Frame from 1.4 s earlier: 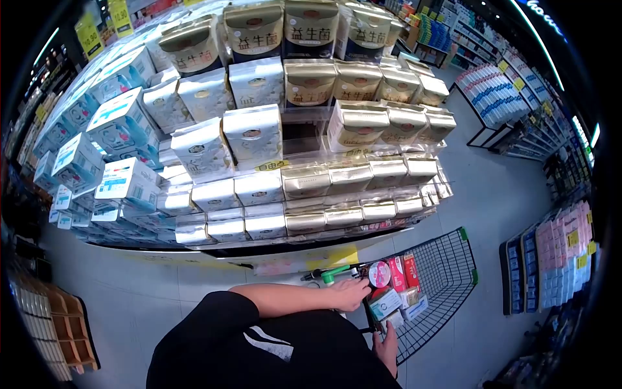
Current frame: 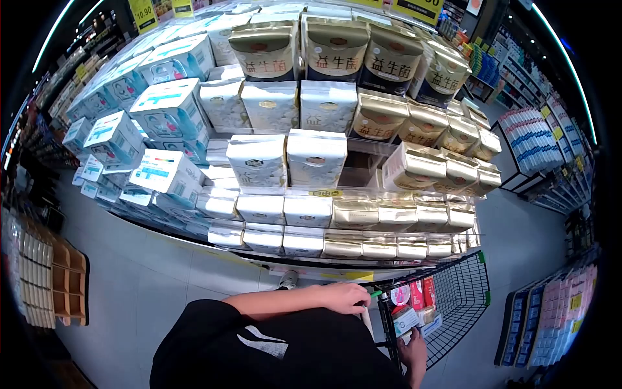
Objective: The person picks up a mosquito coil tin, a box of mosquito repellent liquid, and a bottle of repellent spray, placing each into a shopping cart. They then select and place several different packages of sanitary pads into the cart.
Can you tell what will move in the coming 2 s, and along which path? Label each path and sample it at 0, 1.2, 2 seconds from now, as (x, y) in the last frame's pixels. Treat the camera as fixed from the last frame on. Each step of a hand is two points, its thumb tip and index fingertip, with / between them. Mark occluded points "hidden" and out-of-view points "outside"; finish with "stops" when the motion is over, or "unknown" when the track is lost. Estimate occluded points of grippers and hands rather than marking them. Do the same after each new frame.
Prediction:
black wire shopping cart with green trim: (434, 307) (425, 301) (405, 297)
left hand: (362, 313)/(363, 306) (282, 300)/(287, 291) (253, 275)/(260, 262)
right hand: (401, 339)/(413, 330) (373, 292)/(376, 277) (359, 269)/(359, 249)

